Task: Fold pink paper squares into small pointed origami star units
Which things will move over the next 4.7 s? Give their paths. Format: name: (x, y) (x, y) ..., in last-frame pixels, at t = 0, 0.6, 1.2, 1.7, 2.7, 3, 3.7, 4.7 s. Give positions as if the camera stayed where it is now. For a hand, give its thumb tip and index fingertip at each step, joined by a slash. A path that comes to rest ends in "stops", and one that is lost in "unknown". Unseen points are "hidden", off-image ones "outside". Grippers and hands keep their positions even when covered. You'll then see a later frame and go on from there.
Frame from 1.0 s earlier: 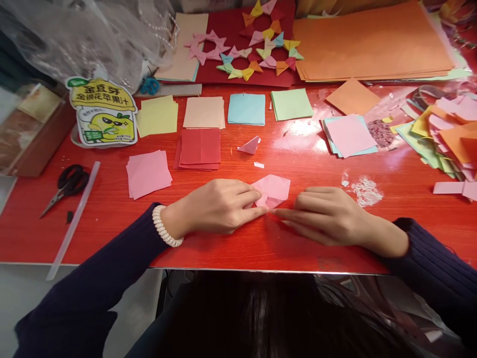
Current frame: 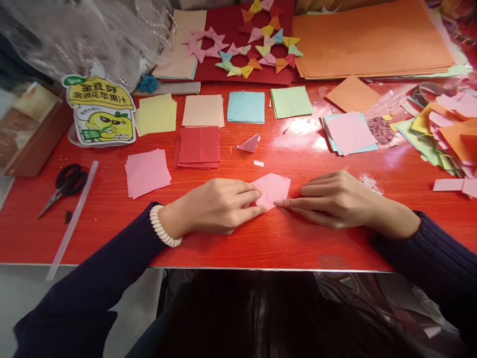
left hand: (254, 211)/(265, 208) (259, 205)/(264, 198) (256, 206)/(267, 191) (260, 205)/(265, 192) (256, 202)/(261, 197) (255, 202)/(261, 199) (253, 215)/(265, 204) (254, 219)/(267, 208)
right hand: (300, 208)/(281, 202) (293, 203)/(276, 189) (296, 203)/(278, 196) (301, 207)/(275, 203) (289, 205)/(275, 205) (283, 203)/(273, 202) (280, 197)/(272, 200) (302, 213)/(286, 200)

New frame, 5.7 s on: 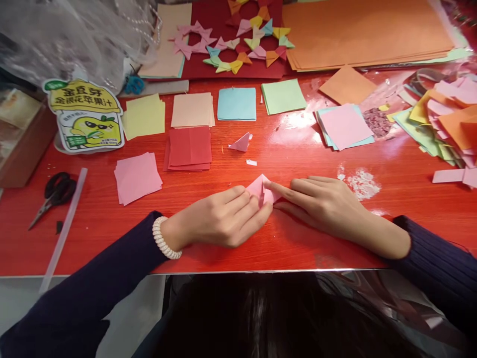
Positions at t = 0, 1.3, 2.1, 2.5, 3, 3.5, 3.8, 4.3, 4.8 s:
left hand: (253, 214)/(270, 205) (259, 183)/(253, 183) (261, 177)/(251, 184) (261, 178)/(251, 185) (262, 177)/(251, 185) (260, 177)/(250, 183) (261, 177)/(249, 184) (261, 177)/(251, 183) (257, 207)/(266, 200)
right hand: (281, 202)/(273, 183) (274, 184)/(277, 185) (280, 187)/(287, 190) (279, 188)/(288, 190) (281, 190)/(283, 184) (283, 206)/(272, 193) (287, 206)/(276, 191) (293, 203)/(283, 190) (292, 203)/(282, 190)

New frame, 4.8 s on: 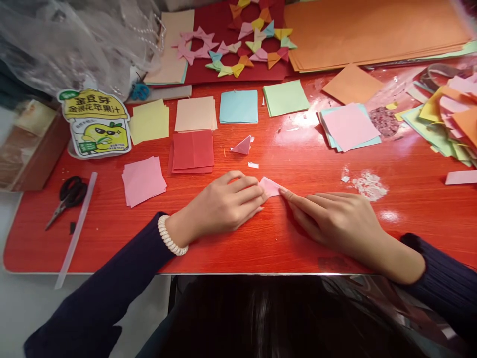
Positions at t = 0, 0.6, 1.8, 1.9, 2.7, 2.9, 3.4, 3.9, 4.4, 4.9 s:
partly folded pink origami paper: (268, 188) (264, 190) (273, 179) (273, 180) (274, 175) (271, 172) (265, 183) stops
left hand: (259, 210)/(267, 203) (253, 203)/(250, 186) (276, 176)/(267, 188) (276, 175)/(267, 189) (274, 178)/(274, 176) (267, 176)/(269, 175) (260, 191)/(258, 188) (255, 185)/(257, 184) (257, 179)/(259, 183) (257, 177)/(256, 184)
right hand: (294, 206)/(284, 193) (295, 204)/(284, 191) (278, 179)/(286, 194) (279, 178)/(285, 196) (279, 179)/(284, 190) (283, 174)/(275, 174) (277, 187)/(271, 184) (273, 183)/(271, 186) (269, 178)/(278, 187) (267, 179)/(276, 184)

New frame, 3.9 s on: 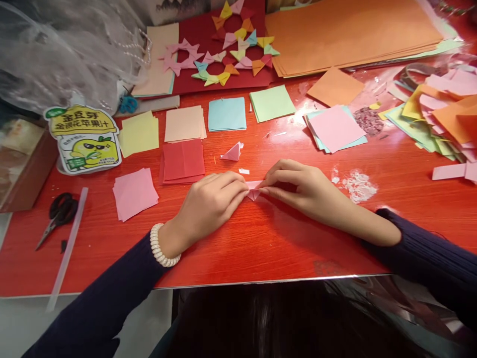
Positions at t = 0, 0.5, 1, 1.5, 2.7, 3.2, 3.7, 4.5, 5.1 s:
partly folded pink origami paper: (253, 189) (252, 189) (253, 189) (253, 190) (252, 189) (258, 181) (263, 176) (260, 184) (257, 185)
left hand: (246, 192)/(248, 191) (248, 186)/(250, 190) (248, 184)/(247, 190) (249, 185)/(249, 179) (256, 182)/(249, 187) (258, 192)/(262, 162) (252, 191)/(269, 172) (258, 195)/(268, 173) (258, 196)/(261, 178)
right hand: (264, 189)/(262, 192) (259, 184)/(269, 193) (257, 185)/(266, 190) (258, 184)/(263, 181) (258, 190)/(261, 200) (258, 192)/(261, 201) (264, 183)/(255, 190) (261, 193)/(250, 197) (266, 183)/(257, 188)

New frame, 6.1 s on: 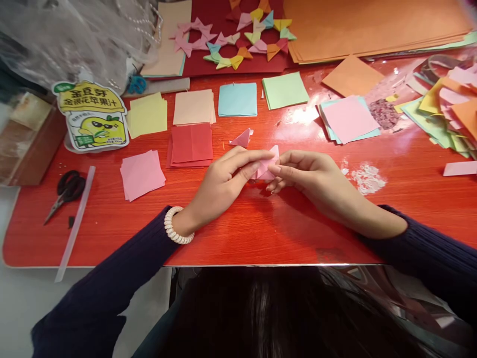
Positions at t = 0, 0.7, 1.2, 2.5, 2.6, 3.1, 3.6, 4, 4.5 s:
partly folded pink origami paper: (267, 165) (268, 165) (266, 174) (260, 183) stops
left hand: (259, 165)/(276, 157) (267, 169)/(267, 162) (266, 166)/(265, 172) (259, 186)/(254, 179) (259, 185)/(255, 180) (251, 181)/(260, 184) (253, 185)/(261, 189) (253, 192)/(263, 186) (252, 193)/(256, 190)
right hand: (271, 166)/(269, 173) (274, 162)/(280, 176) (271, 179)/(269, 177) (267, 183)/(271, 180) (267, 184)/(271, 180) (277, 178)/(270, 184) (274, 193)/(264, 191) stops

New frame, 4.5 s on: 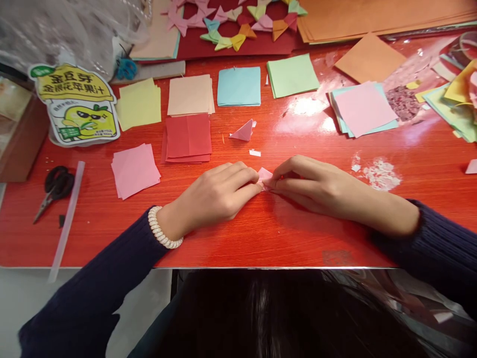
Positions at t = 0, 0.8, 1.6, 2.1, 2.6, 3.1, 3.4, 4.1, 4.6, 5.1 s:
partly folded pink origami paper: (264, 179) (262, 180) (264, 179) (265, 185) (260, 195) (266, 168) (259, 181) (261, 178) (260, 186) (264, 180)
left hand: (254, 192)/(258, 188) (250, 184)/(247, 186) (246, 190)/(256, 188) (257, 190)/(255, 181) (262, 197)/(255, 193) (268, 180)/(265, 157) (264, 177)/(267, 157) (268, 194)/(277, 167) (268, 196)/(269, 169) (266, 189)/(262, 181)
right hand: (280, 192)/(270, 189) (279, 192)/(273, 191) (281, 189)/(275, 190) (289, 176)/(290, 179) (275, 192)/(272, 191) (273, 185)/(275, 198) (264, 195)/(263, 204) (269, 192)/(258, 193) (269, 189)/(266, 181) (271, 185)/(265, 183)

